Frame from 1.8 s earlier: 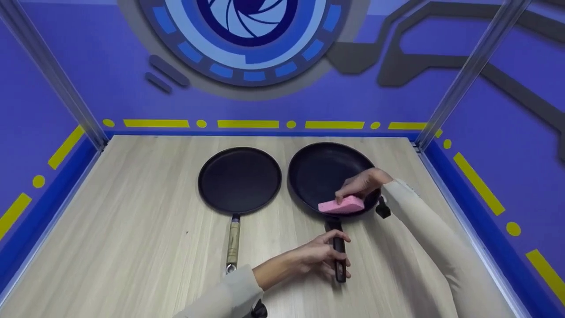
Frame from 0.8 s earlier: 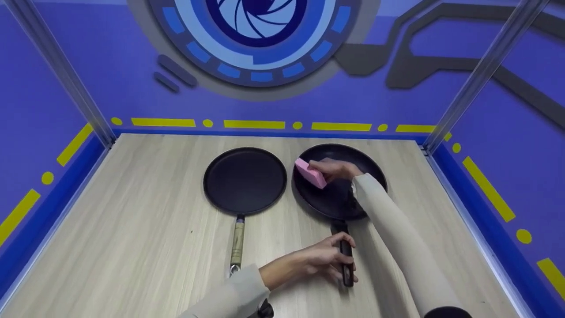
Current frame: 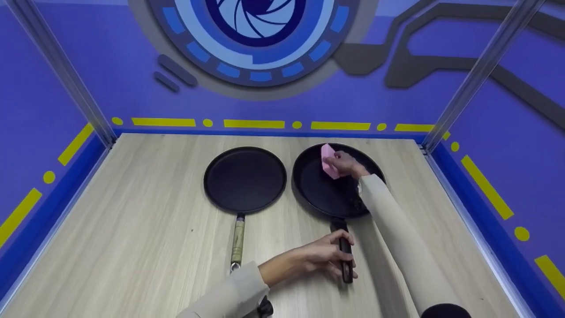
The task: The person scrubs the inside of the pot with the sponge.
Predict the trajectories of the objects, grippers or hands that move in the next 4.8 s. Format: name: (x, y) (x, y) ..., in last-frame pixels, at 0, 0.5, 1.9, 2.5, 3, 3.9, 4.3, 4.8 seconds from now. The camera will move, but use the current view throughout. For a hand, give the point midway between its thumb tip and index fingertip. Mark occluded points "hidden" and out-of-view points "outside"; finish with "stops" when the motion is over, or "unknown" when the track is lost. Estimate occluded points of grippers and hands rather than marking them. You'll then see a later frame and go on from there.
pink sponge: (330, 162) (324, 171) (323, 165) (318, 172) (317, 186) (341, 173) (312, 187) (325, 188)
right hand: (331, 160) (326, 176) (325, 169) (320, 178) (321, 190) (343, 180) (319, 194) (332, 194)

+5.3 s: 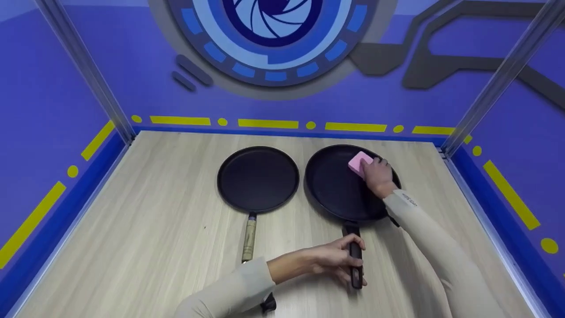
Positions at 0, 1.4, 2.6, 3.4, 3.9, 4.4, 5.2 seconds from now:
pink sponge: (361, 165) (343, 202) (362, 202) (360, 213) (366, 187) (370, 193) (326, 194)
right hand: (369, 171) (350, 206) (364, 209) (369, 216) (374, 194) (370, 199) (329, 201)

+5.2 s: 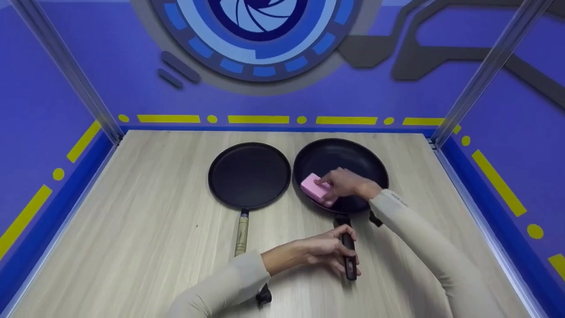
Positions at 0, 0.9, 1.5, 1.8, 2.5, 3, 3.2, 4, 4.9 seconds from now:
pink sponge: (319, 189) (332, 154) (354, 169) (362, 183) (326, 191) (314, 172) (320, 164) (340, 174) (350, 184)
right hand: (322, 196) (342, 163) (357, 175) (360, 191) (328, 200) (316, 178) (321, 172) (340, 180) (353, 187)

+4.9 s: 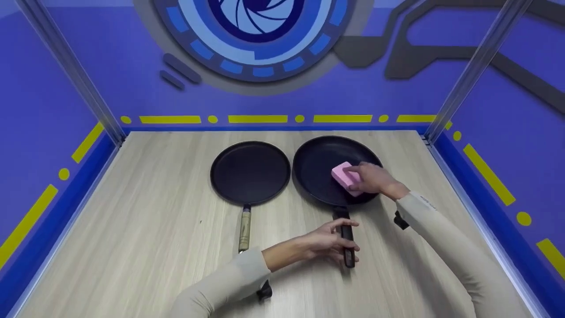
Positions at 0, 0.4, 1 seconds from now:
pink sponge: (348, 178) (366, 169) (404, 172)
left hand: (359, 237) (341, 230) (287, 204)
right hand: (350, 181) (367, 172) (403, 173)

